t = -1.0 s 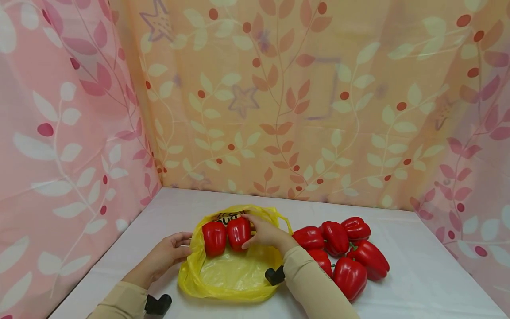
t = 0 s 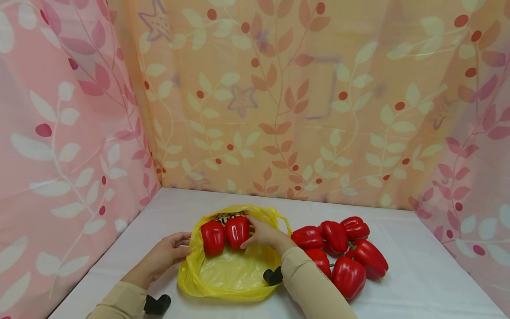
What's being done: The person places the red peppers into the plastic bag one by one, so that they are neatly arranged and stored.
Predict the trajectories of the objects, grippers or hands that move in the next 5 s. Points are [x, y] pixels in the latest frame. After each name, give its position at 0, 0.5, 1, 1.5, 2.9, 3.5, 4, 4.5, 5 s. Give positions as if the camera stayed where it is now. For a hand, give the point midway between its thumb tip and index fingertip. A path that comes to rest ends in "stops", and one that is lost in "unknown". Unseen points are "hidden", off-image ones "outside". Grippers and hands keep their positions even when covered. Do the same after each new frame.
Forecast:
right hand: [241, 231] [242, 228] [246, 225] [256, 219] [296, 201] [315, 201] [329, 203] [345, 213] [355, 223]

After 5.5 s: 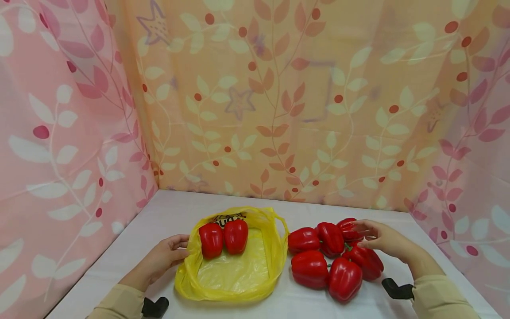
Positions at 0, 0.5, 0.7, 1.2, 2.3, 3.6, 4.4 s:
red bell pepper: [366, 261] [366, 261] [367, 262] [369, 264] [367, 263] [369, 261] [370, 244]
right hand: [355, 235] [355, 245] [357, 249] [361, 251] [375, 259] [377, 260] [378, 245]

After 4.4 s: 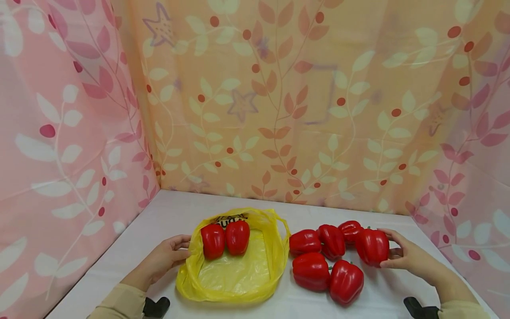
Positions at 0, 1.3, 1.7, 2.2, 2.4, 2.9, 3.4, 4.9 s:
red bell pepper: [372, 246] [338, 218] [326, 213] [310, 210] [305, 209] [287, 213] [273, 219] [257, 229]
right hand: [380, 248] [346, 218] [333, 213] [315, 209] [309, 208] [291, 211] [276, 217] [261, 229]

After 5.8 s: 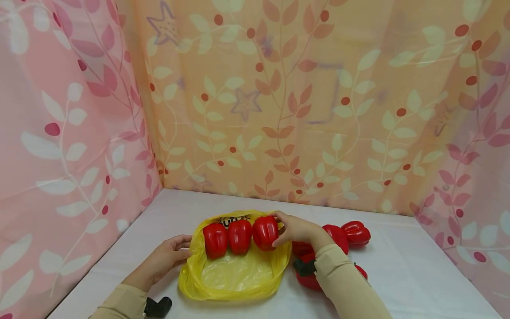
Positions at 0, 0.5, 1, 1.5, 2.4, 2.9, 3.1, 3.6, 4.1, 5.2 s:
right hand: [268, 232] [267, 232] [266, 233] [265, 237] [266, 232] [271, 225] [275, 223] [292, 218] [311, 220] [343, 242]

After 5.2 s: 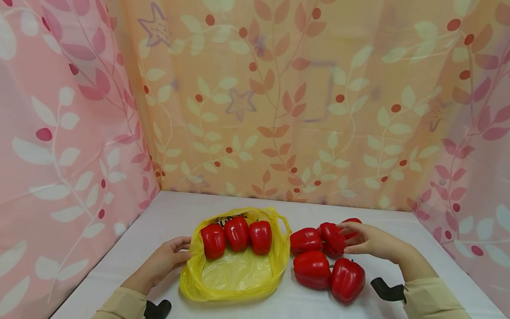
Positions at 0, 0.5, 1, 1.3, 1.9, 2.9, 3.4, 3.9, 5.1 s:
right hand: [340, 240] [346, 255] [348, 262] [348, 265] [349, 266] [351, 275] [352, 266] [352, 270] [356, 271]

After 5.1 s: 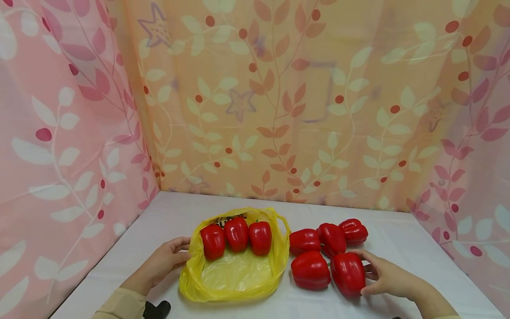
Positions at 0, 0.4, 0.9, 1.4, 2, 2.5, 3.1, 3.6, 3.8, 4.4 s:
red bell pepper: [348, 273] [352, 268] [351, 257] [342, 247] [323, 239] [303, 232] [271, 232] [254, 234] [243, 235] [228, 243]
right hand: [355, 271] [360, 266] [358, 256] [349, 248] [328, 238] [309, 232] [276, 231] [255, 234] [247, 235] [230, 242]

